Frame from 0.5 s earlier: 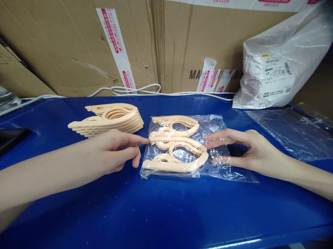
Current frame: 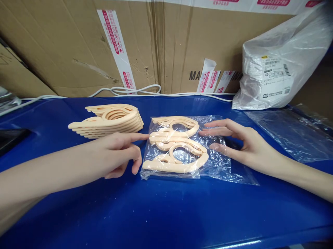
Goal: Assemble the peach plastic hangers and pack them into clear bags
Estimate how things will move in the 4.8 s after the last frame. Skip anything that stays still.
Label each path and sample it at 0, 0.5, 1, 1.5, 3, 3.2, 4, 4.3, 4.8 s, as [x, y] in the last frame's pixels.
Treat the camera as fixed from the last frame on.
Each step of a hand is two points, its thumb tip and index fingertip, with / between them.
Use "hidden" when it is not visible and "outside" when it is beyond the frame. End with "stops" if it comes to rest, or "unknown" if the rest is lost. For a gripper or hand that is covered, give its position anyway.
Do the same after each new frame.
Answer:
peach folding hanger: [108, 116] [108, 116] [108, 116] [108, 116] [108, 116] [118, 117] [167, 123] [187, 154] [193, 162]
right hand: [213, 146]/[205, 127] [211, 135]/[207, 118] [192, 135]/[195, 114] [197, 134]/[199, 118] [211, 126]/[200, 114] [228, 115]/[213, 104] [218, 138]/[214, 117] [210, 188]/[208, 156] [208, 199]/[195, 157]

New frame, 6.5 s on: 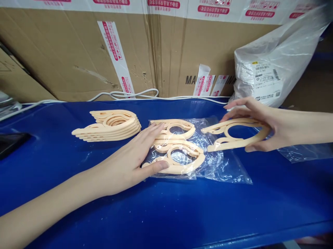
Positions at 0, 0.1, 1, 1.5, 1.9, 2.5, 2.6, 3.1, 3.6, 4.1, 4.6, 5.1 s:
clear plastic bag: [190, 149] [190, 149] [189, 149] [189, 149] [190, 148] [192, 145] [192, 144] [192, 148] [192, 144] [174, 135] [159, 139] [158, 139]
peach folding hanger: [173, 129] [173, 129] [173, 129] [173, 129] [173, 129] [173, 129] [173, 129] [173, 129] [173, 129] [170, 121] [163, 121] [161, 120]
peach folding hanger: [175, 159] [175, 159] [175, 159] [175, 159] [175, 159] [175, 159] [175, 159] [175, 159] [175, 159] [164, 154] [154, 150] [153, 150]
peach folding hanger: [237, 134] [230, 135] [181, 138] [174, 139] [175, 139] [179, 138] [179, 138] [177, 138] [175, 138] [172, 133] [159, 132] [158, 132]

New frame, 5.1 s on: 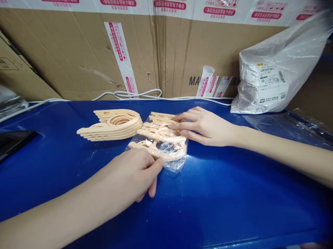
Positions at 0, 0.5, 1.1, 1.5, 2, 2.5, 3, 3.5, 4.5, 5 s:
clear plastic bag: [164, 140] [162, 139] [164, 139] [170, 135] [186, 111] [181, 108] [181, 111] stops
peach folding hanger: [168, 121] [165, 122] [166, 122] [170, 118] [173, 109] [176, 100] [178, 102] stops
peach folding hanger: [160, 150] [169, 154] [169, 154] [171, 150] [185, 119] [183, 118] stops
peach folding hanger: [163, 133] [162, 133] [163, 133] [169, 129] [173, 121] [176, 113] [179, 108] stops
clear plastic bag: [290, 129] [290, 129] [290, 129] [290, 129] [295, 138] [223, 176] [209, 165] [204, 163] [199, 164] [202, 162]
left hand: [168, 161]/[147, 196] [164, 165]/[175, 155] [159, 158]/[166, 158] [163, 147]/[177, 147] [185, 116]/[185, 119] [188, 117]/[198, 108] [173, 164]/[171, 144] [162, 174]/[169, 140] [157, 191]/[159, 135] [155, 195]/[155, 128]
right hand: [183, 133]/[171, 129] [181, 144]/[167, 133] [182, 147]/[169, 134] [191, 139]/[173, 124] [276, 136]/[294, 138] [236, 211]/[212, 178] [203, 142]/[203, 141] [215, 140]/[230, 154] [208, 178]/[186, 148] [177, 162]/[160, 143]

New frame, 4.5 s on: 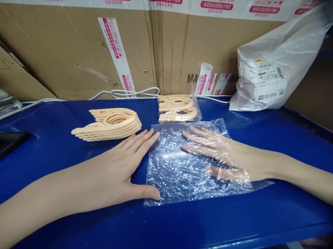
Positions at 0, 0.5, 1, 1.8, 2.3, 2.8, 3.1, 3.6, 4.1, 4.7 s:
clear plastic bag: [198, 163] [201, 160] [198, 159] [192, 163] [193, 164] [188, 162] [188, 162] [185, 165] [185, 165] [191, 166]
peach folding hanger: [109, 120] [109, 120] [109, 120] [109, 120] [109, 120] [109, 120] [111, 119] [113, 110] [189, 143] [241, 138]
left hand: [155, 192]/[157, 133] [153, 195]/[152, 126] [151, 195]/[151, 126] [155, 164]/[158, 135] [151, 166]/[155, 133] unknown
right hand: [207, 176]/[184, 147] [175, 160]/[157, 141] [171, 163]/[151, 139] [216, 176]/[195, 133] [233, 178]/[205, 136] [229, 177]/[203, 137] [229, 174]/[205, 142] [234, 128]/[225, 120] [192, 170]/[189, 139] [239, 130]/[239, 117]

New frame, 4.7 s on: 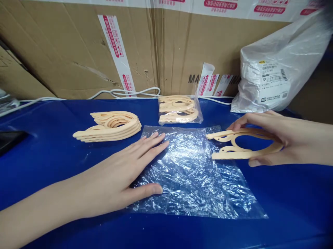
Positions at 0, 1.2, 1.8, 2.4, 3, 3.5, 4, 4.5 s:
peach folding hanger: [246, 144] [188, 141] [168, 140] [166, 141] [169, 142] stops
peach folding hanger: [110, 124] [110, 124] [110, 124] [110, 124] [110, 124] [111, 126] [116, 123] [187, 159]
left hand: [158, 191]/[169, 143] [164, 193]/[180, 154] [167, 192]/[183, 157] [167, 194]/[184, 158] [130, 147]/[137, 105] [111, 131]/[110, 106] [118, 130]/[116, 100] [177, 172]/[187, 137]
right hand: [243, 136]/[244, 121] [204, 152]/[210, 134] [190, 143]/[197, 134] [190, 147]/[193, 129] [216, 139]/[208, 124] [220, 135]/[214, 121] [223, 134]/[216, 122] [207, 153]/[205, 144]

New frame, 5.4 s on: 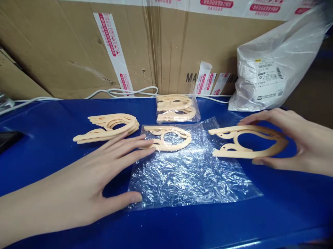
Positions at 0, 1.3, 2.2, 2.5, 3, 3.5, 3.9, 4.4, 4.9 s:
peach folding hanger: [248, 142] [231, 158] [176, 174] [171, 176] stops
peach folding hanger: [108, 126] [108, 126] [108, 126] [108, 126] [108, 126] [108, 126] [108, 126] [113, 123] [117, 121]
left hand: [138, 193]/[156, 148] [137, 199]/[154, 153] [151, 199]/[155, 146] [153, 191]/[158, 146] [146, 194]/[156, 149] unknown
right hand: [249, 149]/[246, 125] [243, 160]/[227, 127] [206, 184]/[194, 146] [203, 178]/[190, 140] [205, 165]/[190, 126] [206, 169]/[189, 134] [207, 169]/[189, 134] [218, 137]/[210, 114] [220, 127]/[213, 109]

